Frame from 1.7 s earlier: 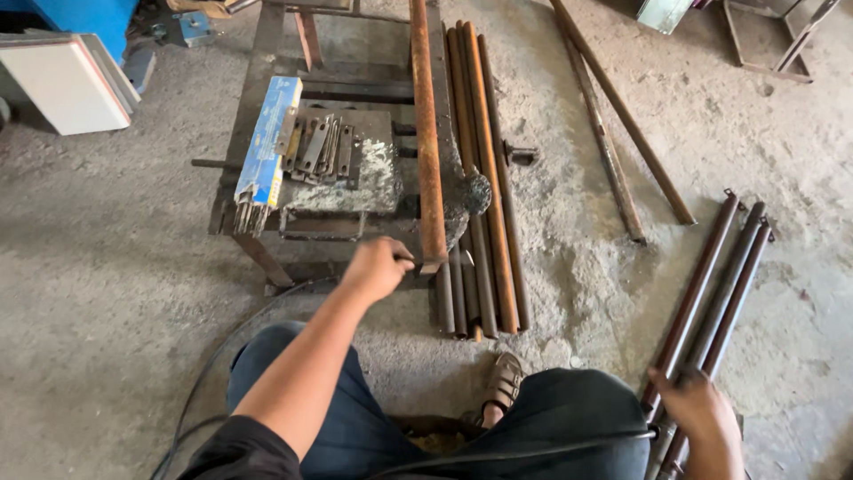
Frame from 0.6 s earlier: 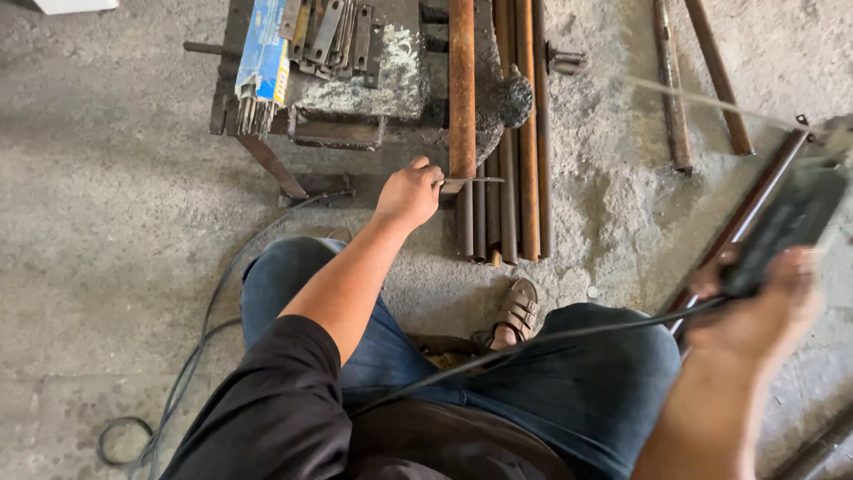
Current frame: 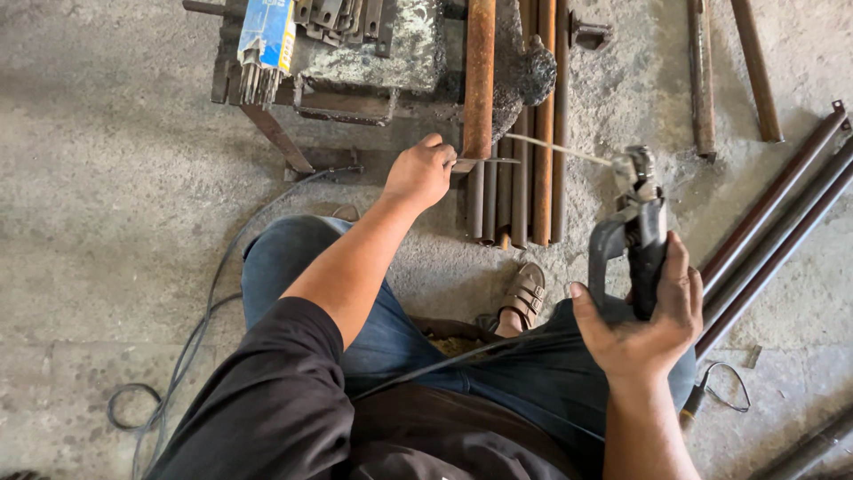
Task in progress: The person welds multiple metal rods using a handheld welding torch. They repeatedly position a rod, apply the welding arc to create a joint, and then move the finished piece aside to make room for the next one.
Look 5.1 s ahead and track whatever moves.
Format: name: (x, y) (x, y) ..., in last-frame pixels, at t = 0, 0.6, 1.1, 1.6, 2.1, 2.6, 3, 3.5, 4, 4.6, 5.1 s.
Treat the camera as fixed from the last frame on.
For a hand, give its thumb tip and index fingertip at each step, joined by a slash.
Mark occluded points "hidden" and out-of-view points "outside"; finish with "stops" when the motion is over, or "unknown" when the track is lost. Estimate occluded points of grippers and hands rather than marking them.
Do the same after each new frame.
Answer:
welding electrode holder: (642, 237) (609, 237) (597, 236) (586, 236) (585, 238) (583, 237) (588, 244) (587, 240) (584, 240) (583, 241) (616, 242)
right hand: (574, 278)/(673, 238) (557, 283)/(640, 234) (552, 285)/(631, 235) (548, 286)/(622, 237) (549, 286)/(619, 236) (551, 290)/(619, 241) (551, 290)/(627, 242) (553, 290)/(623, 242) (550, 288)/(619, 239) (550, 293)/(619, 242) (558, 285)/(648, 247)

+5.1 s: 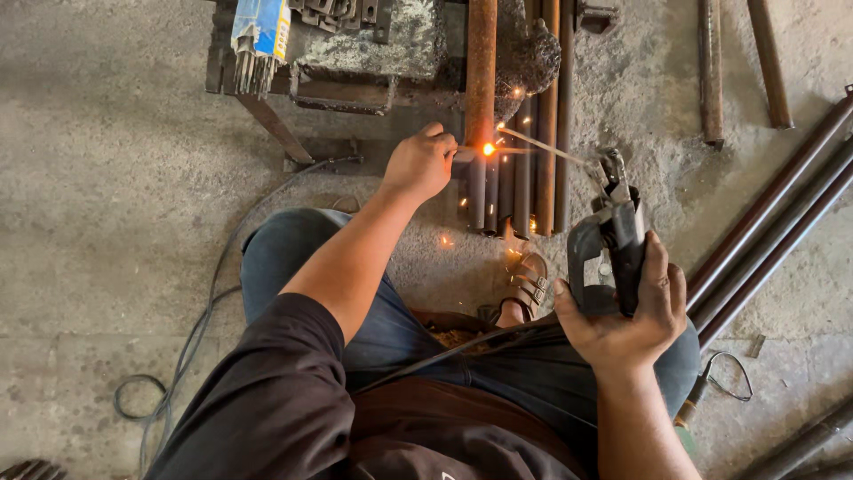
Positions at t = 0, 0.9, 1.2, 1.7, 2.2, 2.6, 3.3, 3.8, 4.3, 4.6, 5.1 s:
welding electrode holder: (620, 233) (661, 218) (660, 195) (595, 169) (557, 154) (553, 153) (549, 150) (549, 155) (551, 155) (617, 156) (617, 175)
left hand: (450, 149)/(450, 152) (450, 160)/(446, 143) (448, 167)/(431, 160) (453, 171)/(429, 161) (440, 176)/(410, 165) (438, 173)/(406, 158) (433, 110)/(409, 119) (397, 60)/(393, 64) stops
right hand: (559, 278)/(653, 239) (591, 272)/(686, 233) (594, 259)/(689, 214) (556, 235)/(635, 172) (535, 225)/(596, 151) (531, 225)/(588, 155) (526, 217)/(584, 145) (527, 220)/(586, 149) (531, 221)/(590, 151) (570, 223)/(649, 165) (575, 232)/(650, 179)

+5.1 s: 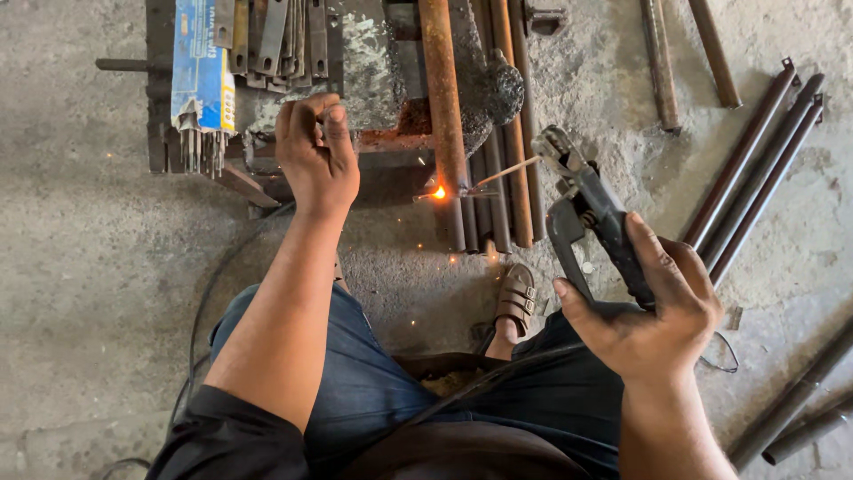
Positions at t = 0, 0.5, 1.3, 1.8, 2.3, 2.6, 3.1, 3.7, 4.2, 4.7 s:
welding electrode holder: (600, 216) (600, 214) (597, 214) (594, 215) (596, 213) (687, 212) (606, 300) (563, 300) stops
right hand: (563, 279)/(636, 219) (566, 277)/(636, 216) (564, 277)/(633, 217) (560, 276)/(629, 219) (561, 278)/(629, 220) (594, 280)/(726, 221) (551, 338)/(621, 296) (526, 342)/(583, 295) stops

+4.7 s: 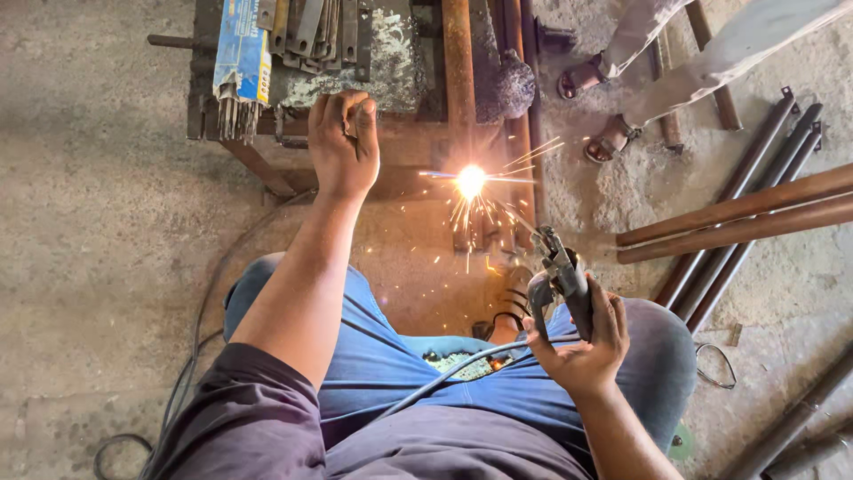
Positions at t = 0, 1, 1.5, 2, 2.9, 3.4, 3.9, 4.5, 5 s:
welding electrode holder: (566, 280) (597, 282) (715, 308) (688, 406) (705, 427) hidden hidden hidden hidden
rusty orange metal pipe: (458, 80) (458, 80) (458, 80) (458, 80) (458, 80) (458, 80) (458, 80) outside outside
flat metal plate with holes: (469, 179) (469, 179) (469, 179) (469, 179) (469, 179) (469, 179) (469, 179) (461, 179) (445, 184)
left hand: (370, 101)/(364, 98) (367, 100)/(362, 101) (370, 102)/(362, 107) (363, 110)/(353, 118) (356, 109)/(349, 117) (337, 93)/(331, 102) (354, 91)/(346, 96) (486, 56)/(439, 23) (448, 79)/(430, 45)
right hand: (530, 321)/(588, 279) (549, 312)/(611, 275) (754, 321)/(705, 308) (706, 389)/(680, 383) (711, 382)/(704, 399) (486, 308)/(496, 302) (478, 314)/(477, 290) (476, 322)/(475, 307) (476, 331)/(477, 321)

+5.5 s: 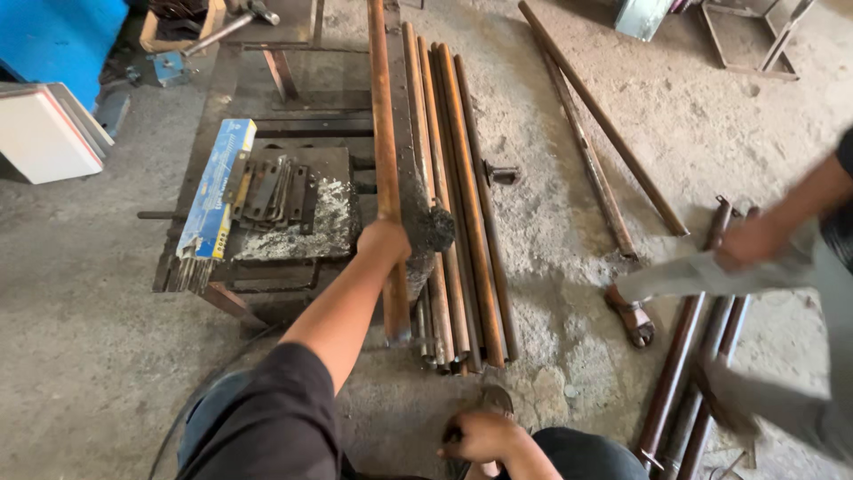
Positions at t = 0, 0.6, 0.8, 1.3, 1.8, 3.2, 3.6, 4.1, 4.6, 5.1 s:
rusty orange metal pipe: (385, 147) (383, 167) (384, 178) (437, 172) (545, 148) stops
flat metal plate with holes: (399, 343) (398, 399) (398, 405) (426, 386) (609, 261) stops
pale rusty metal pipe: (426, 171) (426, 171) (426, 171) (426, 171) (426, 171) (428, 194) (406, 135) (417, 175) (426, 137) (397, 147)
left hand: (400, 252)/(385, 224) (409, 284)/(392, 288) (409, 289)/(390, 288) (455, 287)/(429, 272) (532, 292)/(511, 279) (481, 327)/(458, 327) (461, 237)/(454, 247) (437, 292)/(427, 294) (411, 324)/(377, 301) (438, 328)/(394, 307)
right hand: (442, 452)/(449, 440) (477, 389)/(490, 383) (484, 381)/(499, 374) (586, 366)/(592, 355) (553, 372)/(555, 363) (520, 358)/(517, 356) (485, 340)/(482, 334) (465, 351)/(467, 343) (467, 359)/(469, 350) (462, 369)/(466, 359)

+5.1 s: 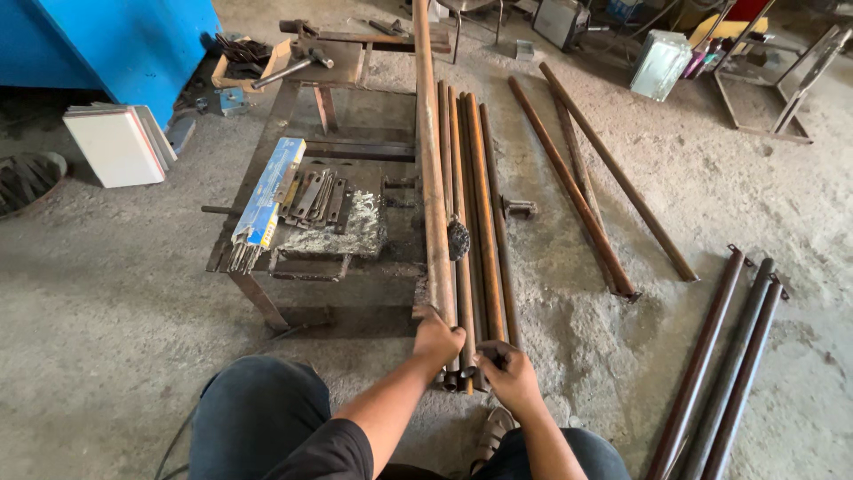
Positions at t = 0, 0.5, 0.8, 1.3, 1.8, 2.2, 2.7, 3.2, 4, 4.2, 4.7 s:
pale rusty metal pipe: (431, 167) (415, 146) (412, 137) (405, 174) (406, 182) (406, 184) (408, 177) (406, 174) (400, 182) stops
flat gray metal plate with holes: (308, 196) (308, 196) (308, 196) (308, 196) (308, 196) (308, 196) (308, 196) (308, 196) (320, 197) (319, 200) (343, 233)
left hand: (457, 328)/(418, 307) (432, 303)/(405, 291) (427, 287)/(400, 274) (419, 271)/(410, 279) (410, 262)/(408, 276) (427, 273)/(419, 279) (426, 269)/(422, 271) (418, 262)/(413, 270) (313, 228)/(311, 225) (315, 227)/(311, 229) (356, 265)/(356, 262)
right hand: (476, 356)/(481, 350) (476, 354)/(479, 346) (470, 355)/(476, 347) (470, 362)/(477, 351) (469, 364)/(472, 351) (469, 366)/(474, 352) (470, 370)/(476, 355) (468, 367)/(475, 352) (483, 387)/(484, 369) (486, 385)/(486, 366) (662, 461)/(685, 462)

